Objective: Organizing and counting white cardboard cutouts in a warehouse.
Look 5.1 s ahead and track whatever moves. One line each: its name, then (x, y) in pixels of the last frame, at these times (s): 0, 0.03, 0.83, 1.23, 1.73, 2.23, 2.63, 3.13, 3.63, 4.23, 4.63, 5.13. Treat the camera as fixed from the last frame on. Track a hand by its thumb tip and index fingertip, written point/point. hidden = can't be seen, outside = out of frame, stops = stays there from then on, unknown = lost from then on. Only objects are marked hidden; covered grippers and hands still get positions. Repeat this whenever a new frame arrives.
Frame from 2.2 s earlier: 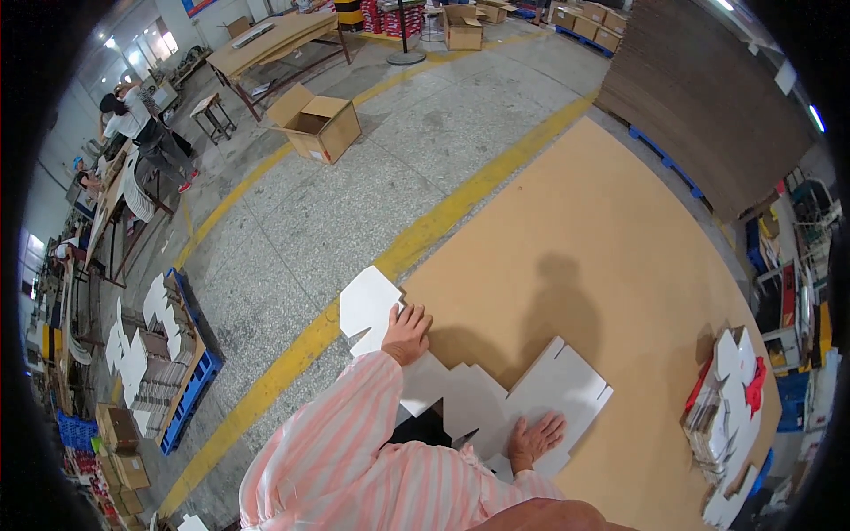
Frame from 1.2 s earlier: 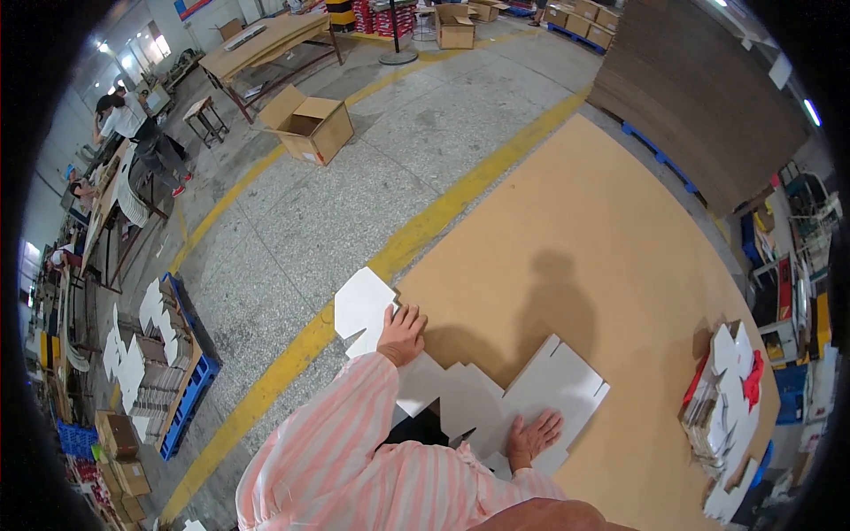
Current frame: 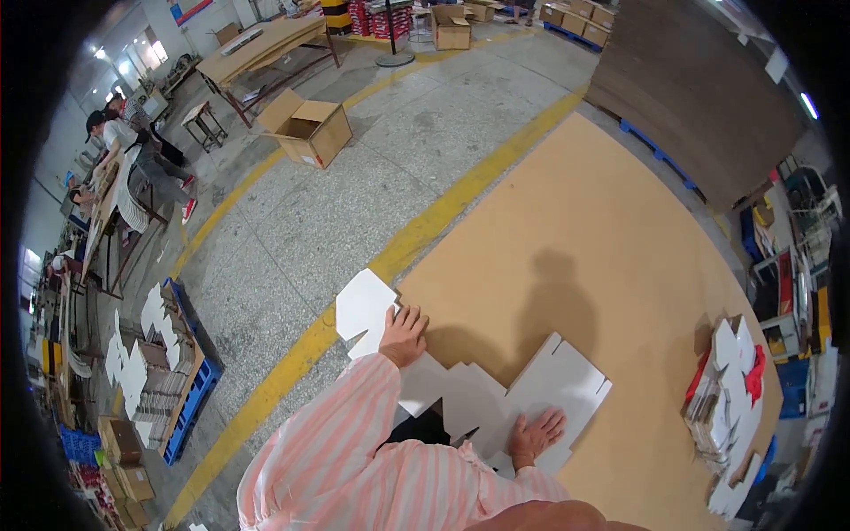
left hand: (421, 337)/(425, 318) (421, 338)/(424, 319) (431, 340)/(430, 319) (437, 338)/(432, 316) (372, 294)/(367, 274) (367, 293)/(369, 296) (368, 294)/(368, 292) (367, 290)/(362, 290) (364, 290)/(361, 291) (358, 291)/(369, 292) (349, 300)/(363, 299) (362, 292)/(370, 291)

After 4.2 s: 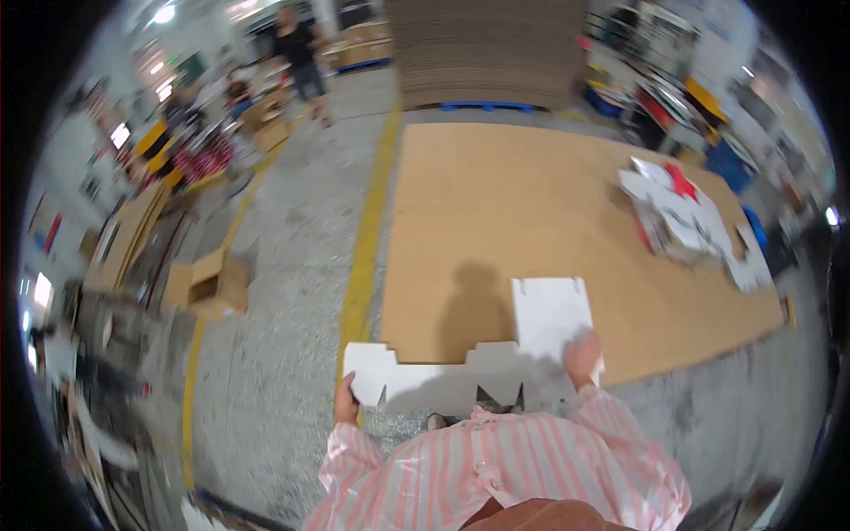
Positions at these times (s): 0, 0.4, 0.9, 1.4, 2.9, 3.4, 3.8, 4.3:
stack of white cardboard cutouts: (494, 369) (494, 363) (498, 367) (513, 368) (489, 360) (474, 362) (469, 362) (503, 361)
left hand: (351, 374)/(358, 370) (351, 381)/(360, 375) (357, 366)/(361, 363) (387, 361)/(374, 352) (376, 371)/(373, 361) (367, 364)/(373, 353) (372, 361)/(375, 350) (366, 374)/(375, 363)
right hand: (575, 345)/(586, 333) (528, 353)/(544, 336) (528, 354)/(546, 337) (534, 357)/(552, 339) (547, 326)/(556, 307) (505, 325)/(507, 304) (473, 337)/(472, 316) (558, 338)/(570, 320)

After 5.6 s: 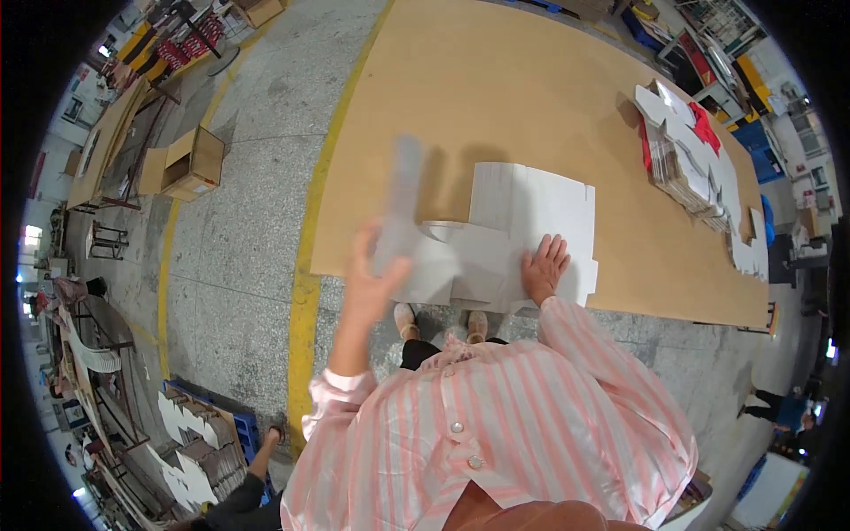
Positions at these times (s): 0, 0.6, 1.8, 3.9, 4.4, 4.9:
stack of white cardboard cutouts: (481, 252) (453, 258) (462, 254) (520, 251) (520, 249) (486, 257)
left hand: (404, 259)/(381, 225) (323, 251)/(319, 245) (313, 276)/(324, 262) (437, 271)/(429, 249) (497, 277)/(489, 246) (337, 269)/(337, 266)
right hand: (528, 255)/(550, 238) (536, 248)/(553, 232) (554, 256)/(571, 240) (543, 269)/(559, 246) (545, 273)/(558, 253) (545, 271)/(563, 248)

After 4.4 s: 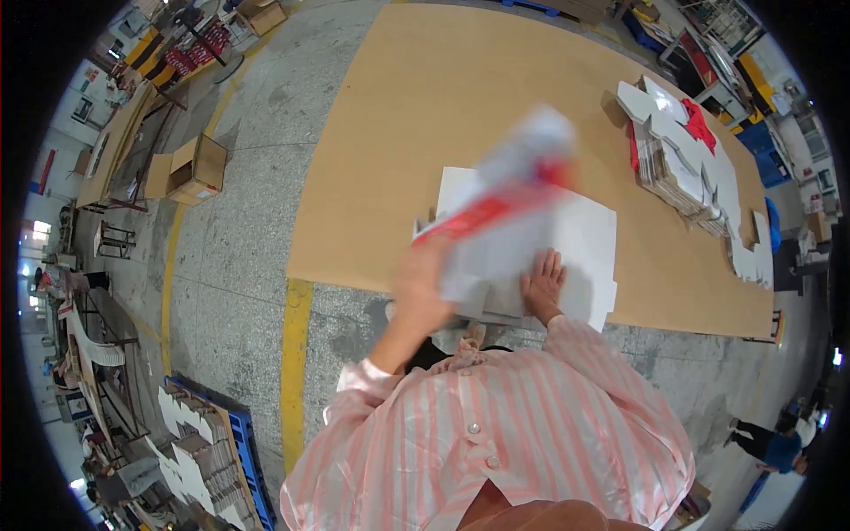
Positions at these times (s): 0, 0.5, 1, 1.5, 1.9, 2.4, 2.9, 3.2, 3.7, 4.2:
stack of white cardboard cutouts: (502, 252) (472, 259) (519, 258) (473, 263) (479, 263) (473, 262) (473, 263) (474, 254) (462, 261) (461, 262)
left hand: (461, 277)/(454, 245) (327, 263)/(329, 260) (507, 302)/(521, 276) (336, 255)/(341, 250) (340, 267)/(328, 262) (336, 269)/(323, 264) (336, 266)/(325, 263) (375, 268)/(366, 256) (356, 262)/(354, 257) (332, 264)/(341, 264)
right hand: (535, 281)/(551, 261) (535, 278)/(555, 255) (544, 285)/(556, 262) (553, 281)/(572, 260) (565, 250)/(578, 238) (560, 187)/(565, 187) (546, 221)/(551, 211) (519, 266)/(535, 242) (527, 264)/(544, 241) (529, 265)/(545, 241)

